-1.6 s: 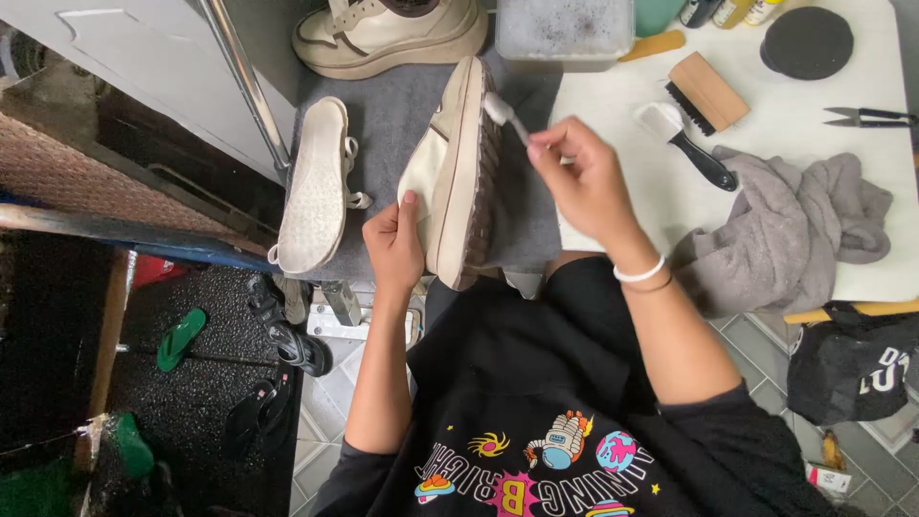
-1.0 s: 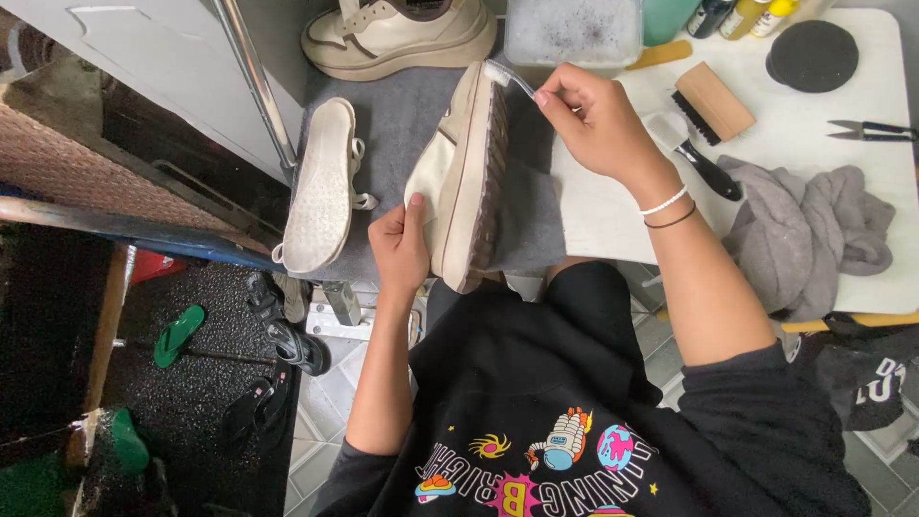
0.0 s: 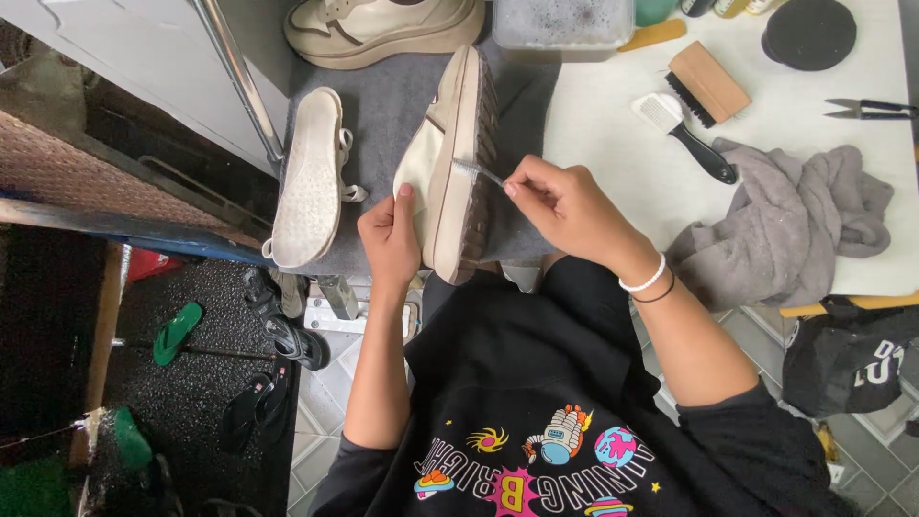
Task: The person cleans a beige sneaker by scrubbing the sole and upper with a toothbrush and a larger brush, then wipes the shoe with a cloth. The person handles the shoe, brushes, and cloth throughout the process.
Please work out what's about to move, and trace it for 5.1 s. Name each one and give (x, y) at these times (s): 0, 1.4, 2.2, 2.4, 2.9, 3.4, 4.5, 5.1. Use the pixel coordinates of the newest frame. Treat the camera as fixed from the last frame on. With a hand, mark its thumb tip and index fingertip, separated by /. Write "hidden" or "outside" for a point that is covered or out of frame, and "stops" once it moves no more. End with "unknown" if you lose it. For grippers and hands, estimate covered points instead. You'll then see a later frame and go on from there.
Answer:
beige sneaker: (447, 165) (448, 165) (450, 163) (461, 161) (509, 184) (608, 251) (505, 208) (496, 207)
clear toothbrush: (492, 178) (566, 75) (550, 66) stops
grey-brown cloth: (783, 223) (783, 223) (783, 223) (783, 223) (762, 250) (900, 224) (838, 229) (777, 212)
left hand: (403, 188)/(412, 231) (392, 196)/(411, 230) (440, 202)/(423, 235) (453, 200)/(401, 232) (491, 240)/(432, 274) (560, 296)/(493, 321) (484, 248)/(462, 303) (488, 248)/(458, 297)
right hand: (517, 187)/(516, 204) (589, 104)/(577, 97) (701, 181)/(690, 176) (747, 207)/(744, 183) (784, 156)/(800, 168) (773, 198)/(738, 187) (676, 180)/(639, 149) (526, 96)/(533, 89)

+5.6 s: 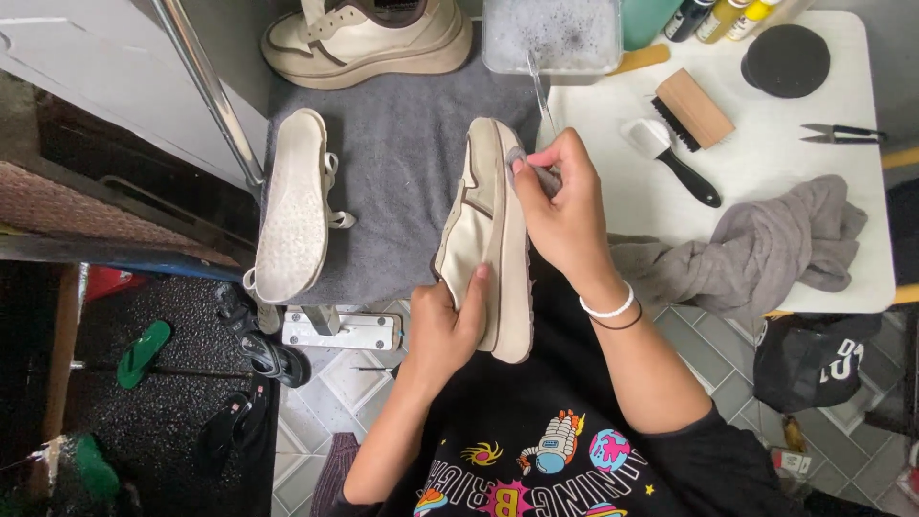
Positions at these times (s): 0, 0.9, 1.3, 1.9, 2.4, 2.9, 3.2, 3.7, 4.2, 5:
beige sneaker: (488, 237) (496, 232) (496, 234) (499, 236) (501, 235) (498, 235) (501, 234) stops
grey-brown cloth: (768, 247) (764, 238) (770, 241) (782, 260) (783, 268) (778, 265) (780, 265) (782, 258) stops
left hand: (480, 273)/(460, 330) (491, 266)/(471, 325) (487, 268)/(470, 328) (487, 268)/(474, 327) (491, 271)/(470, 326) (496, 267)/(470, 324) (504, 270)/(472, 326) (499, 264)/(480, 328) stops
right hand: (525, 166)/(535, 167) (541, 172)/(557, 183) (538, 206)/(557, 223) (530, 272)/(553, 290) (528, 280)/(543, 297) (533, 221)/(548, 238) (545, 178)/(554, 191) (543, 183)/(551, 191) (539, 151)/(552, 150) (545, 156)/(551, 152)

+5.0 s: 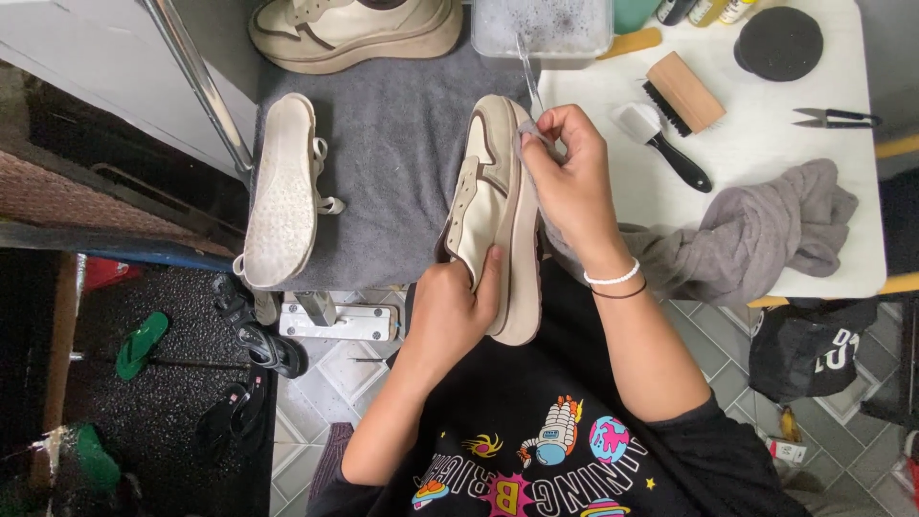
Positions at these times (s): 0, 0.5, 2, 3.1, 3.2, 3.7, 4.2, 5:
left hand: (491, 250)/(473, 308) (493, 250)/(470, 302) (498, 243)/(480, 306) (503, 260)/(453, 304) (502, 260)/(457, 301) (490, 253)/(459, 305) (469, 244)/(463, 301) (492, 244)/(477, 307)
right hand: (532, 138)/(537, 134) (528, 141)/(534, 139) (537, 182)/(548, 179) (519, 111)/(534, 118) (516, 104)/(528, 106) (510, 105)/(527, 111) (506, 216)/(528, 211) (526, 313)/(557, 314)

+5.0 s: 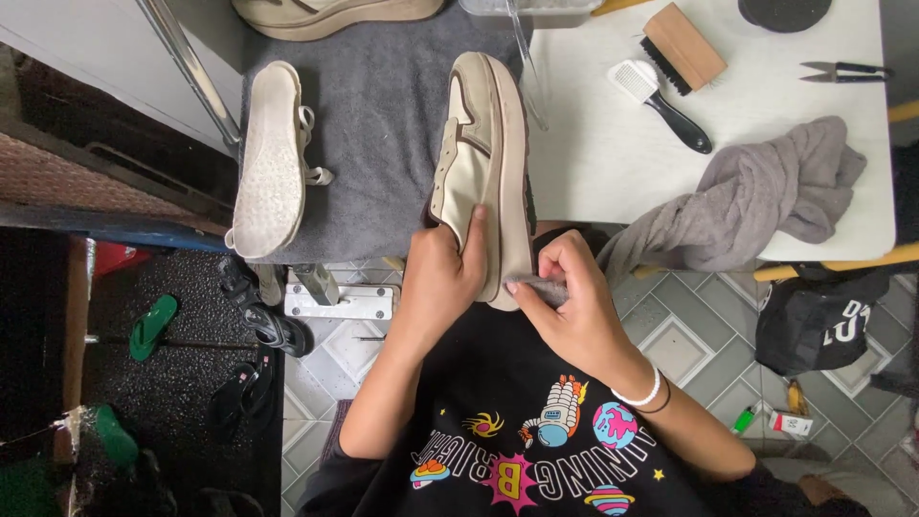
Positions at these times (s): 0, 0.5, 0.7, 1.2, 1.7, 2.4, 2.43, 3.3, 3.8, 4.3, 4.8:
beige sneaker: (482, 177) (483, 173) (483, 172) (480, 175) (472, 166) (452, 190) (447, 186) (388, 180) (438, 144) (414, 149) (431, 142)
left hand: (479, 208)/(465, 273) (476, 205)/(464, 271) (479, 205)/(461, 270) (476, 207)/(462, 272) (468, 201)/(456, 267) (445, 237)/(446, 277) (438, 237)/(440, 276) (391, 234)/(393, 255) (464, 201)/(452, 258) (440, 186)/(440, 251) (476, 196)/(466, 268)
right hand: (515, 279)/(546, 279) (512, 289)/(543, 284) (513, 278)/(543, 282) (515, 254)/(543, 255) (511, 253)/(536, 260) (538, 206)/(541, 191) (537, 213)/(537, 196) (532, 242)/(529, 230) (510, 192)/(516, 191) (522, 239)/(533, 249) (531, 229)/(551, 245)

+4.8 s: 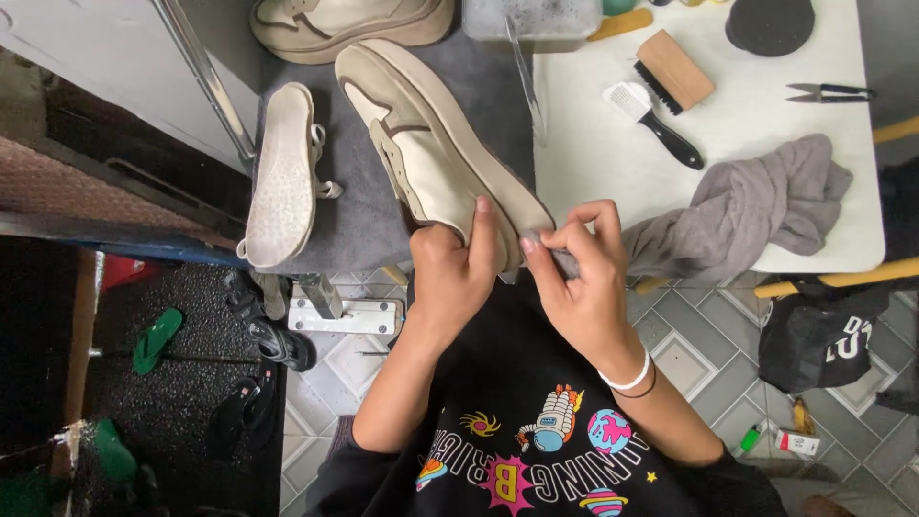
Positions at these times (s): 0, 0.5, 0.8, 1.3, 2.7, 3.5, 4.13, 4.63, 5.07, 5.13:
beige sneaker: (437, 155) (436, 156) (452, 158) (441, 150) (441, 174) (435, 175) (428, 187) (454, 186) stops
grey-brown cloth: (752, 210) (757, 205) (761, 204) (758, 203) (763, 209) (773, 209) (758, 219) hidden hidden hidden
left hand: (479, 206)/(469, 275) (471, 201)/(463, 271) (490, 213)/(479, 282) (477, 208)/(469, 278) (402, 182)/(411, 213) (426, 205)/(440, 227) (388, 202)/(405, 203) (411, 192)/(408, 216) (391, 181)/(407, 180) (388, 185)/(416, 176)
right hand: (531, 237)/(551, 252) (532, 237)/(548, 253) (543, 230)/(568, 251) (551, 224)/(576, 250) (569, 251)/(576, 253) (539, 258)/(548, 256) (825, 173)/(845, 170) unknown

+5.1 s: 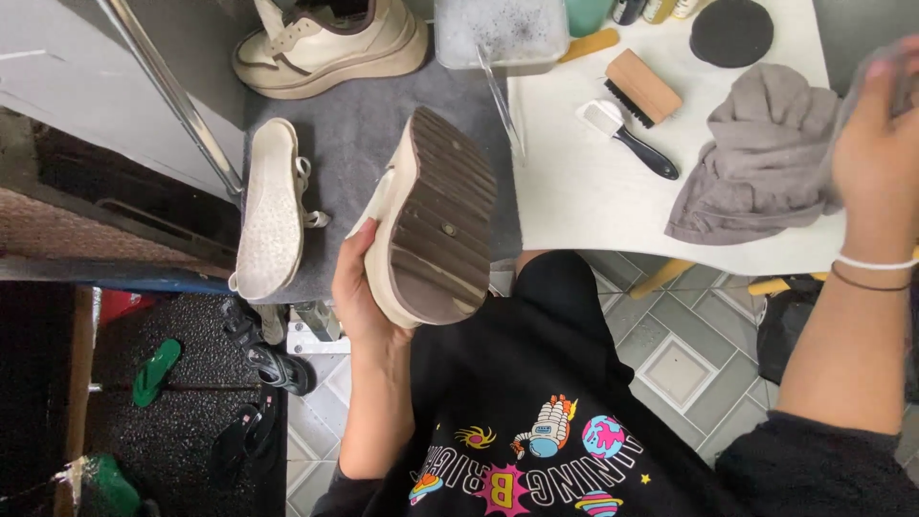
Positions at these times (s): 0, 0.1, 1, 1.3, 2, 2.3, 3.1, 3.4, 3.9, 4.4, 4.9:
beige sneaker: (428, 218) (429, 220) (394, 217) (393, 231) (390, 234) (395, 229) (413, 217) (409, 199) (442, 163) (459, 155) (442, 132)
left hand: (370, 215)/(387, 213) (369, 219)/(396, 207) (350, 208)/(363, 202) (348, 214)/(363, 203) (343, 223)/(363, 204) (333, 214)/(361, 197) (351, 218)/(378, 208) (344, 210)/(370, 205) (384, 181)/(417, 187) (396, 171)/(431, 175) (370, 159)/(401, 162)

